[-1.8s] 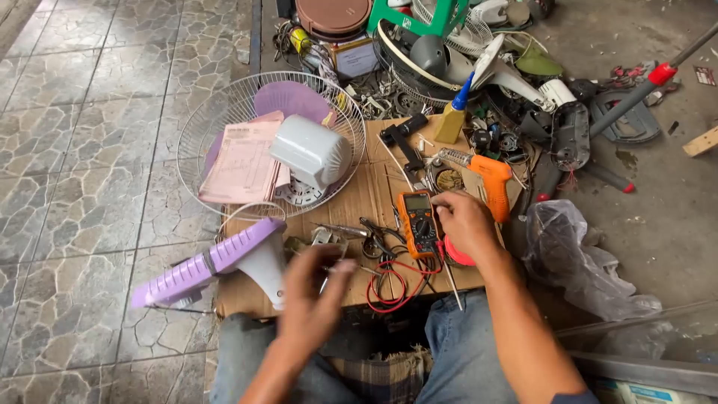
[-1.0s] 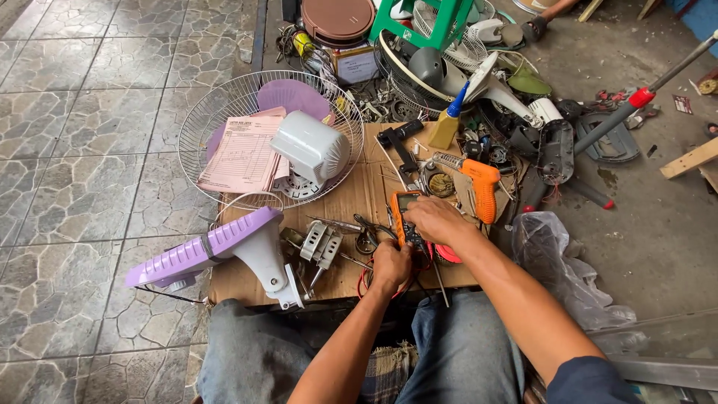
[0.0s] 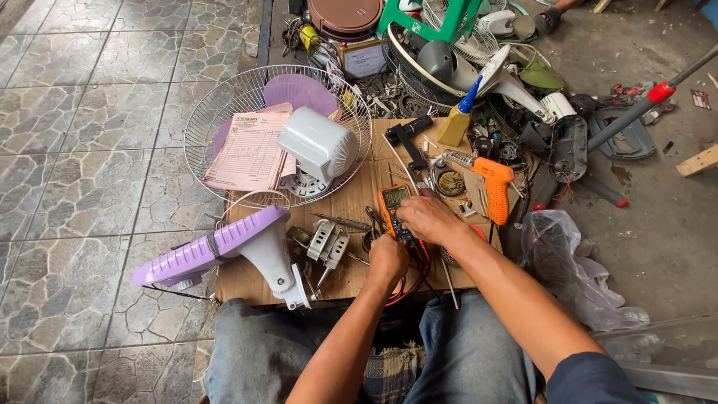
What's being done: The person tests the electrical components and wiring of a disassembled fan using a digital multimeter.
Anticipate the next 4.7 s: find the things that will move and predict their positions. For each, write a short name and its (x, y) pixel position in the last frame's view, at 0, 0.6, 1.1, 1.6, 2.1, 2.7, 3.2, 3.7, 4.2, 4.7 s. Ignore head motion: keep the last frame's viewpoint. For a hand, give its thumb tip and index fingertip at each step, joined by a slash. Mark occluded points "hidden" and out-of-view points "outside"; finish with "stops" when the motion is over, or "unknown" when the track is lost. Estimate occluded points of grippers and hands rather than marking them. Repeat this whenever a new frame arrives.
orange digital multimeter: (397, 213) (398, 211) (395, 204) (408, 141) (383, 179) (379, 184) stops
red and black test leads with probes: (406, 278) (409, 275) (408, 275) (407, 245) (393, 322) (380, 259) (373, 243) (378, 240) (363, 252) (365, 267)
left hand: (403, 244)/(397, 251) (405, 243)/(397, 250) (404, 241)/(394, 245) (429, 259)/(415, 255) (386, 293)/(381, 277) (373, 248)/(369, 239) (353, 200)/(355, 206) (358, 192)/(356, 203) (331, 227)/(327, 210) (148, 232)/(142, 226)
right hand: (403, 227)/(407, 223) (401, 223)/(405, 227) (378, 221)/(411, 185) (396, 134)/(437, 111) (370, 181)/(400, 144) (408, 256)/(406, 235) (411, 251)/(415, 239) (371, 299)/(363, 291) (378, 287)/(371, 282) (368, 349)/(373, 352)

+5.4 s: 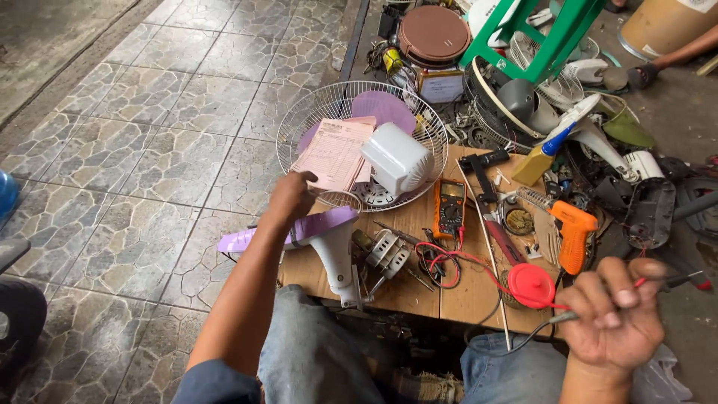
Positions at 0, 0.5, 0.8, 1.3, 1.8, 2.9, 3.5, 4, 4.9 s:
red and black test leads with probes: (494, 278) (435, 268) (434, 253) (445, 244) (419, 244) (431, 237) (435, 239) (441, 240) (445, 249)
white power cord with plug: (332, 192) (340, 183) (370, 193) (360, 192) (336, 180) (364, 174) (355, 187) (393, 206) (416, 204)
left hand: (317, 189)/(316, 181) (330, 187)/(334, 179) (356, 206)/(365, 188) (331, 199)/(336, 188) (264, 189)/(271, 186) (266, 179)/(267, 180) (261, 125)/(264, 120) (318, 217)/(318, 207) (384, 281)/(365, 300)
right hand: (643, 287)/(655, 272) (441, 260)/(435, 232) (372, 206)/(370, 207) (380, 193)/(376, 192) (394, 187)/(393, 186) (472, 161)/(455, 166) (398, 219)/(392, 224) (456, 210)/(450, 214) (475, 209)/(460, 211)

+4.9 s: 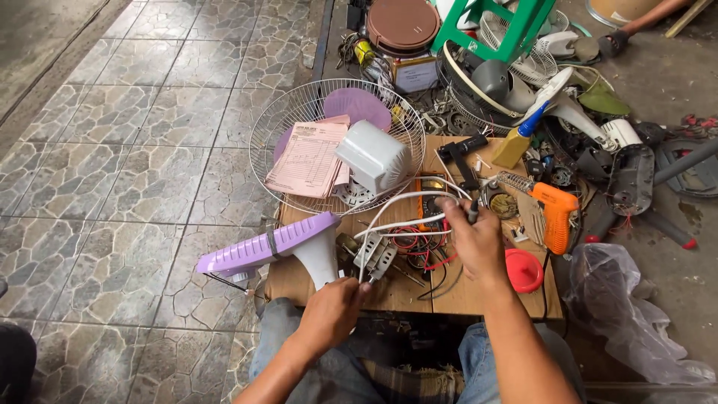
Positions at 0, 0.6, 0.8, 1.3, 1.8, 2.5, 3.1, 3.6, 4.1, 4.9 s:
white power cord with plug: (393, 202) (353, 261) (357, 257) (322, 281) (331, 238) (368, 228) (411, 240) (415, 239) (409, 257) (395, 271)
left hand: (367, 285)/(351, 306) (336, 247)/(342, 254) (330, 246)/(340, 252) (377, 287)/(379, 256) (344, 250)/(335, 228) (352, 247)/(350, 230) (412, 255)/(413, 232) (429, 244)/(427, 231) (409, 266)/(409, 248) (410, 266)/(408, 267)
right hand: (449, 203)/(435, 206) (384, 288)/(388, 252) (390, 281)/(387, 273) (403, 245)/(401, 249) (453, 202)/(471, 198) (427, 289)/(437, 285) (424, 290)/(428, 281) (442, 286)/(443, 273) (433, 261)/(431, 249) (414, 277)/(410, 264)

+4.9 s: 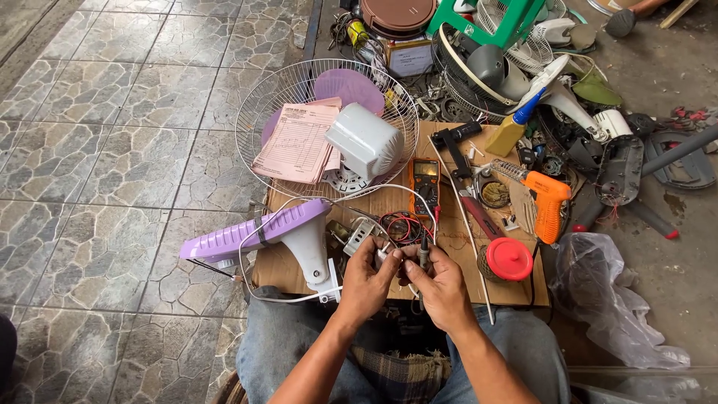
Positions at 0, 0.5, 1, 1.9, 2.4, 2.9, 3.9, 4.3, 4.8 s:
white power cord with plug: (386, 257) (389, 268) (391, 269) (383, 258) (394, 263) (397, 274) stops
left hand: (401, 252)/(399, 253) (404, 271)/(393, 255) (406, 270)/(398, 263) (395, 257)/(387, 257) (403, 260)/(392, 260) (409, 270)/(400, 270) (404, 272)/(397, 272) stops
right hand: (406, 263)/(402, 251) (408, 270)/(397, 250) (400, 273)/(387, 268) (420, 263)/(416, 243) (252, 313)/(246, 303) (229, 283)/(228, 273) (233, 265)/(211, 268) (231, 267)/(221, 265) (238, 268)/(217, 270)

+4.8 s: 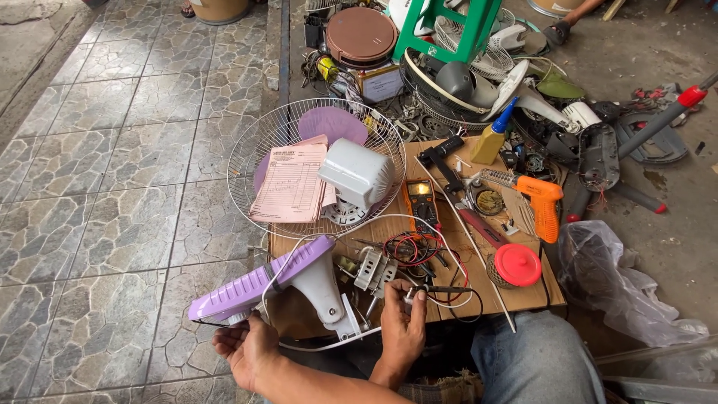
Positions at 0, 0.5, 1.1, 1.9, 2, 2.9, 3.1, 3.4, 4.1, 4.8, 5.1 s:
white power cord with plug: (409, 297) (410, 299) (409, 299) (410, 298) (409, 298) (395, 277) (400, 279) (330, 272) (178, 396) (335, 232) (335, 232)
left hand: (420, 294)/(412, 294) (420, 294)/(411, 294) (420, 294)/(412, 294) (422, 294)/(413, 294) (422, 295)/(413, 294) (408, 275)/(401, 276) (416, 273)/(411, 273) (348, 274)/(331, 253) (67, 327)/(32, 310) (350, 276)/(345, 265) (367, 289)/(356, 280)
right hand: (251, 317)/(229, 324) (245, 317)/(224, 325) (247, 317)/(225, 324) (245, 318)/(225, 328) (243, 320)/(222, 328) (419, 294)/(405, 252) (427, 285)/(412, 278) (449, 258)/(459, 227) (392, 291)/(397, 253) (376, 294)/(383, 247) (387, 293)/(387, 247)

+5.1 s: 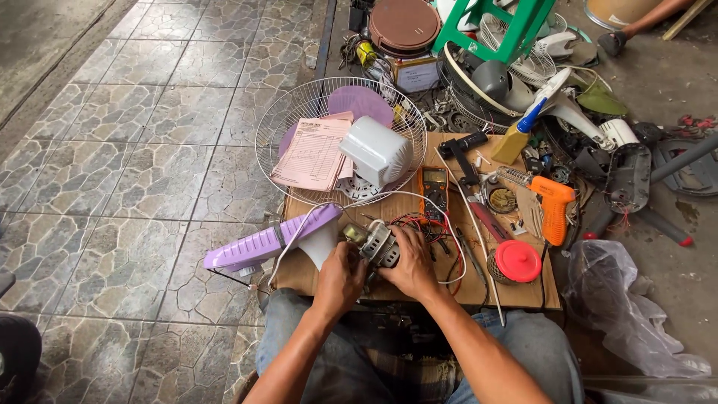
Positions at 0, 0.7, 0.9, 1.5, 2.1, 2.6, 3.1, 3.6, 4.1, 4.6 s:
thin dark metal hand tool: (379, 220) (379, 220) (379, 220) (379, 220) (379, 220) (379, 220) (385, 220) (394, 221) (408, 220) (429, 201)
left hand: (365, 263)/(356, 253) (389, 250)/(343, 231) (397, 245)/(347, 226) (391, 236)/(354, 230) (395, 250)/(351, 226) (388, 262)/(367, 235) (390, 265)/(369, 233) (390, 265)/(369, 232) (390, 265)/(370, 231) (395, 267)/(375, 234)
right hand: (383, 271)/(390, 228) (373, 265)/(392, 230) (372, 266)/(390, 229) (393, 269)/(404, 229) (429, 251)/(418, 242) (402, 232)/(394, 227) (404, 228)/(394, 219) (405, 236)/(403, 224) (407, 216)/(408, 218) (427, 216)/(419, 216)

